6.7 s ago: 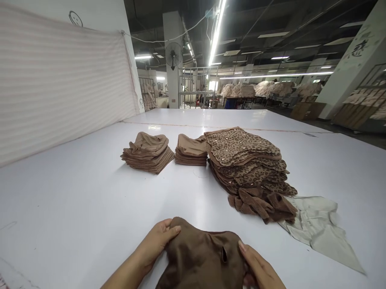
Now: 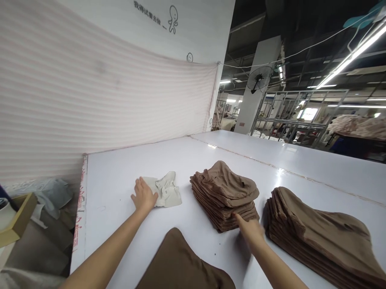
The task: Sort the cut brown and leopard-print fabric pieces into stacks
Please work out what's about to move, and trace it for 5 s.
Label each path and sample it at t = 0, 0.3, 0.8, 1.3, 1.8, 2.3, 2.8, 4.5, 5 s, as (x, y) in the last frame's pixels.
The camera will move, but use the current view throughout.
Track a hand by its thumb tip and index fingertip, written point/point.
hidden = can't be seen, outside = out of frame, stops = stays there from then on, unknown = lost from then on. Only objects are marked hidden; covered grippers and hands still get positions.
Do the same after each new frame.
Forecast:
single brown fabric piece: (181, 267) (181, 267) (181, 267) (181, 267) (181, 267) (181, 267) (181, 267) (181, 267) (196, 286)
white cloth: (163, 190) (164, 189) (180, 194) (182, 194) (178, 196) (188, 194) (183, 194) (186, 206) (186, 206)
rumpled stack of brown fabric pieces: (224, 195) (225, 192) (232, 195) (225, 190) (225, 193) (238, 190) (230, 195) (219, 191) (220, 196)
left hand: (156, 190)/(149, 180) (181, 204)/(178, 195) (195, 217)/(192, 204) (208, 218)/(207, 208) (203, 220)/(204, 208) (203, 216)/(205, 208) (205, 215)/(207, 207) unknown
right hand: (236, 208)/(244, 210) (212, 216)/(203, 192) (221, 206)/(220, 193) (221, 195)/(225, 179) (216, 211)/(212, 193) (233, 192)/(241, 180) (216, 216)/(219, 191) (227, 227)/(222, 199) unknown

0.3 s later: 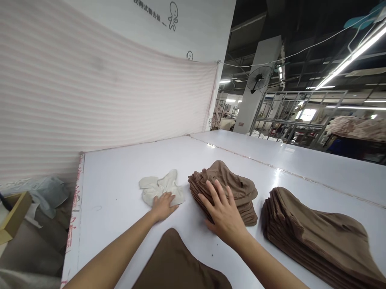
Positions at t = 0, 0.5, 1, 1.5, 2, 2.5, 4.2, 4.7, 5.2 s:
single brown fabric piece: (178, 267) (178, 267) (178, 267) (178, 267) (178, 267) (178, 267) (178, 267) (193, 288) outside
white cloth: (162, 189) (177, 194) (180, 194) (176, 196) (186, 194) (181, 194) (184, 206) stops
rumpled stack of brown fabric pieces: (223, 193) (230, 196) (223, 190) (224, 193) (237, 190) (228, 196) (218, 191) (219, 197) (219, 197)
left hand: (179, 205)/(176, 195) (192, 217)/(190, 204) (205, 219)/(205, 208) (201, 220)/(202, 209) (201, 216)/(203, 208) (203, 216)/(204, 208) unknown
right hand: (209, 217)/(201, 192) (219, 206)/(219, 193) (219, 195)/(223, 179) (214, 211)/(210, 193) (231, 192)/(239, 180) (214, 216)/(218, 192) (225, 228)/(220, 200) unknown

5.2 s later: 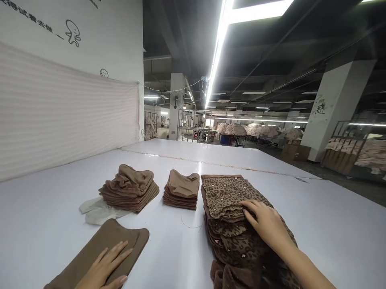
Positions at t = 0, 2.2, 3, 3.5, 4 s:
single brown fabric piece: (103, 257) (93, 267) stops
dark brown fabric strip: (232, 277) (232, 277) outside (194, 248) (187, 228)
single leopard-print fabric piece: (232, 197) outside outside outside hidden
left hand: (125, 276)/(132, 252) (153, 288)/(150, 257) outside/(225, 281) (188, 203)/(184, 195) (193, 257)/(195, 238)
right hand: (246, 209)/(240, 204) (283, 223)/(291, 225) outside/(333, 273) unknown

